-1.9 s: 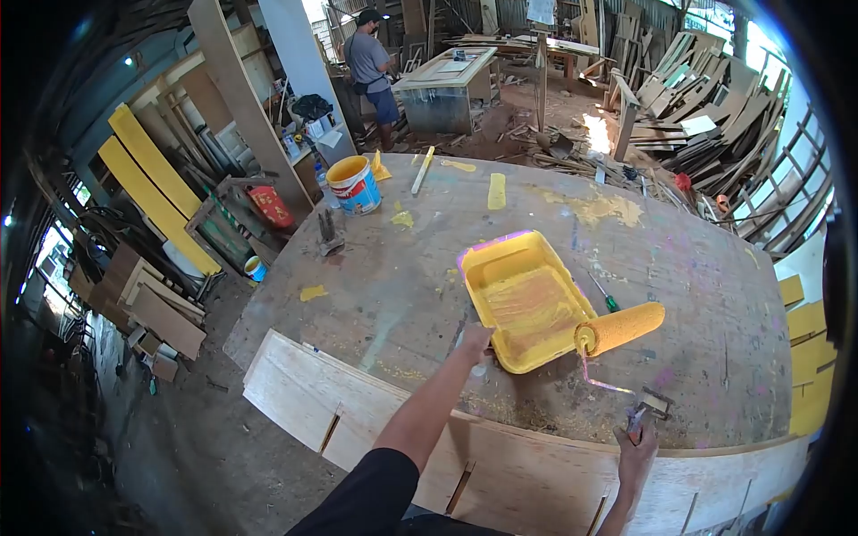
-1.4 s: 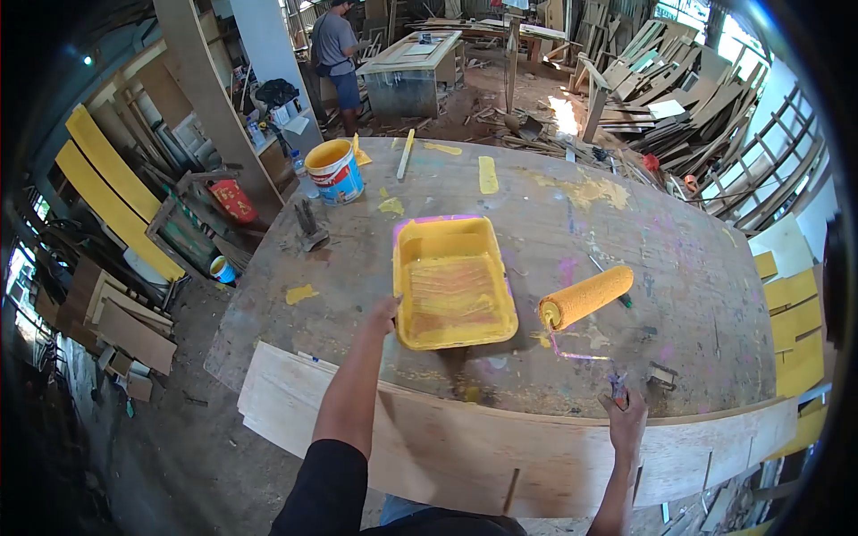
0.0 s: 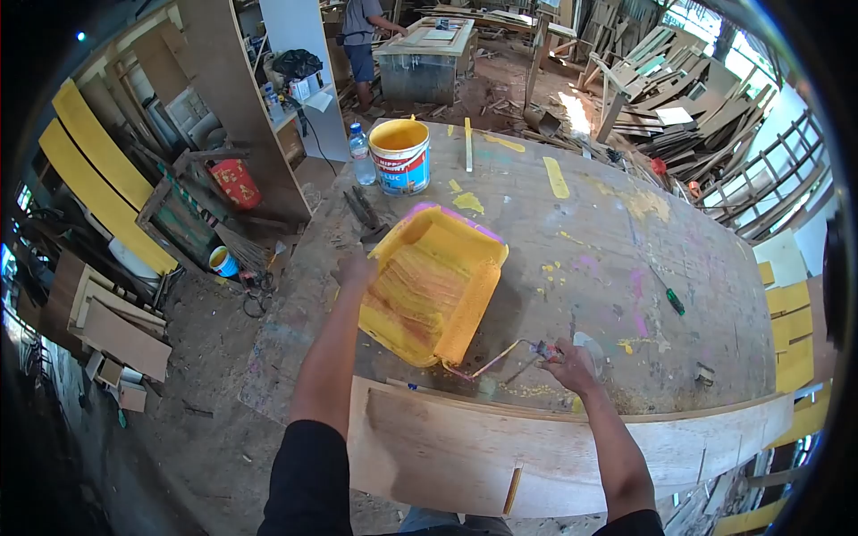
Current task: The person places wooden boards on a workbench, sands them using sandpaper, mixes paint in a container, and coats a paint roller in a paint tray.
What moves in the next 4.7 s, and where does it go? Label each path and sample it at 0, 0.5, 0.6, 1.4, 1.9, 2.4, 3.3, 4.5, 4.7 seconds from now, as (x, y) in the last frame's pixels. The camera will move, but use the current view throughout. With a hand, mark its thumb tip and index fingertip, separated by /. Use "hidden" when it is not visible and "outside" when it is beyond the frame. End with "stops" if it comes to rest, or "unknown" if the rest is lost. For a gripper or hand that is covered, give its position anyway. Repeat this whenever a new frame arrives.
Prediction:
paint roller with red handle: (468, 316) (446, 309) (445, 308) (453, 318) stops
left hand: (372, 263)/(360, 256) (267, 406)/(257, 390) (260, 453)/(250, 439) (185, 463)/(187, 460) (202, 376)/(209, 367) (188, 348)/(192, 350) (268, 151)/(278, 146) (430, 107)/(438, 111) (417, 98)/(422, 104)
right hand: (539, 367)/(559, 356) (522, 374)/(531, 353) (525, 375)/(531, 354) (380, 410)/(397, 390) (388, 404)/(418, 392) (406, 396)/(437, 404) (399, 416)/(422, 441) (455, 158)/(469, 159) (458, 140)/(467, 148)

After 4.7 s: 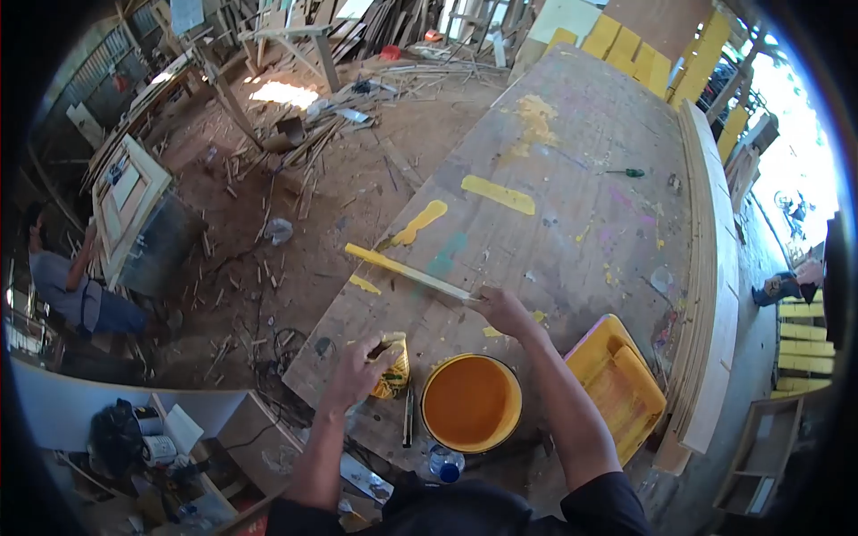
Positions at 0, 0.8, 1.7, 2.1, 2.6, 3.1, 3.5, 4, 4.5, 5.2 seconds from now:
clear water bottle with blue cap: (446, 464) (448, 458) (297, 531) (206, 509) (218, 453) (275, 469) (296, 485) (300, 481) (299, 478) (289, 473)
left hand: (398, 351)/(398, 341) (447, 474)/(434, 433) (314, 521)/(300, 521) (217, 499)/(205, 502) (225, 445)/(215, 450) (270, 453)/(276, 468) (296, 462)/(300, 477) (308, 465)/(294, 466) (315, 458)/(299, 457) (259, 423)/(266, 415)
right hand: (473, 308)/(477, 297) (500, 380)/(505, 372) (505, 372)/(510, 372) (534, 345)/(536, 325) (284, 418)/(275, 393) (311, 424)/(309, 391) (309, 415)/(305, 386) (314, 417)/(313, 388) (312, 422)/(312, 392) (301, 476)/(288, 435)

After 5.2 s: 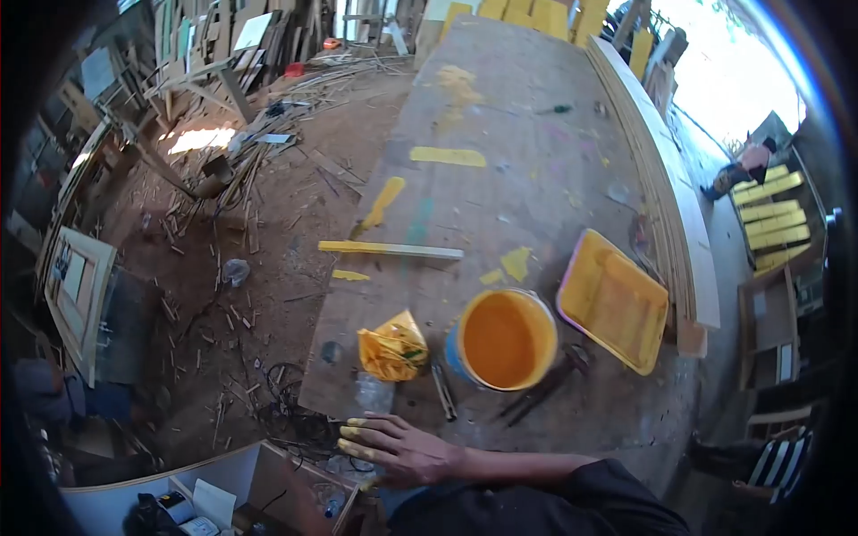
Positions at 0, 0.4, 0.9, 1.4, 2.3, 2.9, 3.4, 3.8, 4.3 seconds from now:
wooden stirring stick with yellow end: (390, 249) (390, 249) (394, 251) (392, 215) (639, 347) (562, 340) (541, 353) (530, 352) (518, 341)
left hand: (290, 462)/(293, 452) (451, 379)/(445, 363) (426, 269)/(423, 244) (426, 209)/(428, 200) (437, 347)/(407, 332) (469, 342)/(449, 324) (466, 348)/(443, 332) (466, 344)/(447, 329) (463, 343)/(438, 332)
right hand: (372, 486)/(343, 443) (597, 376)/(599, 366) (585, 381)/(586, 372) (622, 374)/(628, 359) (695, 374)/(707, 347) (588, 350)/(594, 331) (571, 364)/(574, 344) (579, 365)/(579, 346) (561, 354)/(562, 335)

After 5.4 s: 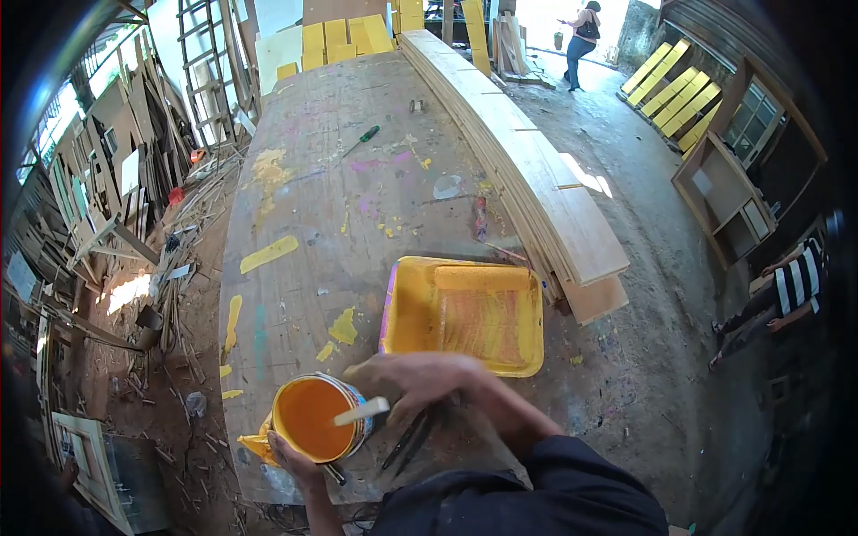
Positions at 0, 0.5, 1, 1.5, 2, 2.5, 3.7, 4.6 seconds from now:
paint roller with red handle: (485, 279) (479, 279) (483, 281) (516, 318) (522, 328) (525, 327) (488, 344) (488, 344)
wooden stirring stick with yellow end: (361, 411) (361, 411) (361, 411) (361, 411) (361, 411) (361, 411) (314, 412) (302, 396)
left hand: (272, 436)/(270, 428) (272, 438)/(274, 425) (270, 439)/(281, 424) (284, 482)/(293, 467) (432, 436)/(438, 426) (436, 379)/(418, 374) (340, 477)/(334, 461) (317, 467)/(306, 455)
right hand: (385, 415)/(353, 384) (490, 234)/(496, 225) (492, 197)/(498, 204) (602, 272)/(600, 286) (611, 315)/(601, 324) (593, 338)/(592, 342) (310, 424)/(314, 416) (285, 417)/(283, 406)

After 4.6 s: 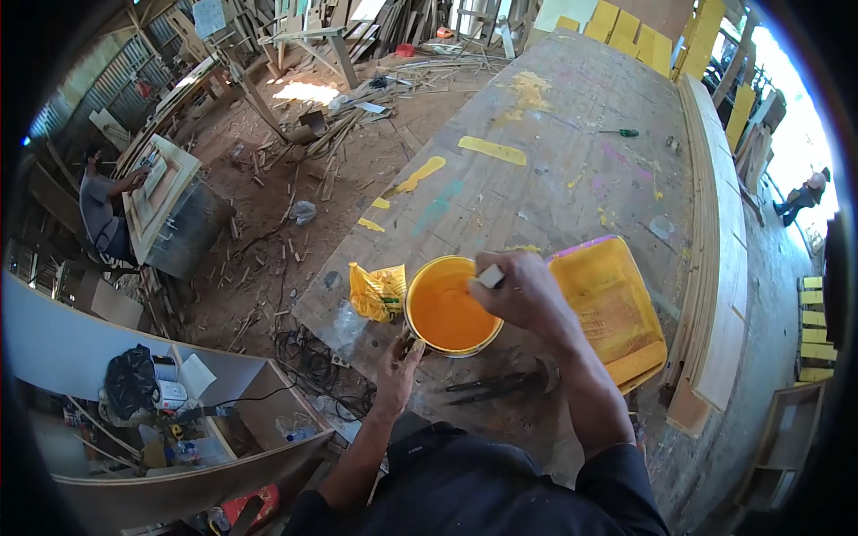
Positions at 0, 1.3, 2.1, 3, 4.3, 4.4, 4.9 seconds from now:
wooden stirring stick with yellow end: (487, 279) (460, 301) (447, 297) (459, 296) (552, 371) (546, 374) (548, 384)
right hand: (474, 283)/(475, 272) (454, 312)/(465, 305) (443, 305)/(451, 295) (473, 298)/(481, 289) (589, 405)/(601, 393) (581, 400)/(590, 392) (603, 411)/(607, 405)

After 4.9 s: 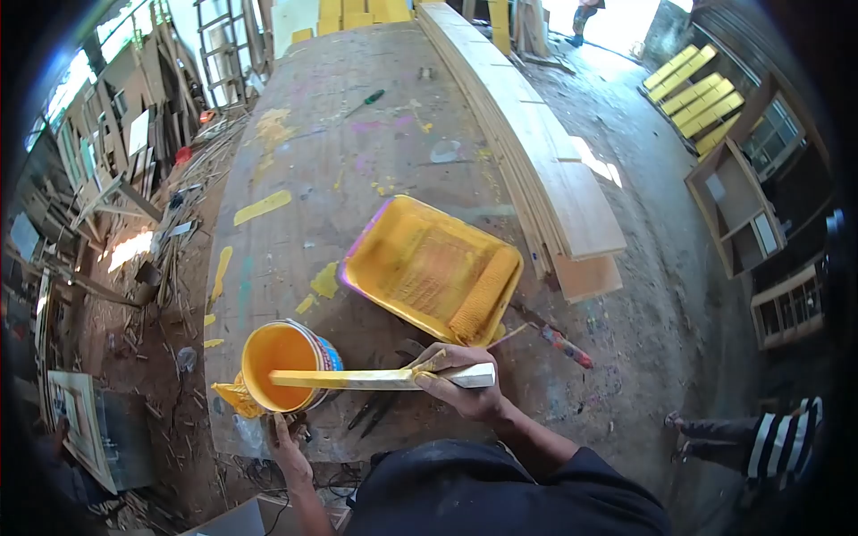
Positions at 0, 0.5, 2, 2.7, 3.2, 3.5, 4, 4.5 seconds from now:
wooden stirring stick with yellow end: (382, 379) (467, 346) (542, 298) stops
blue and white bucket of yellow paint: (291, 366) (291, 366) (291, 366) (303, 362) (353, 341) (365, 334) (354, 325) (346, 319)
left hand: (279, 419)/(273, 407) (277, 418)/(279, 407) (268, 413)/(281, 409) (306, 408)/(318, 393) (322, 388)/(338, 381) (317, 374)/(328, 377) (301, 352)/(307, 354) (289, 343)/(299, 340)
right hand: (416, 380)/(417, 373) (548, 356)/(539, 360) (325, 380)/(297, 360) (254, 360)/(257, 351) (334, 338)/(345, 323) (367, 313)/(379, 301) (372, 286)/(386, 282) (370, 272)/(384, 270)

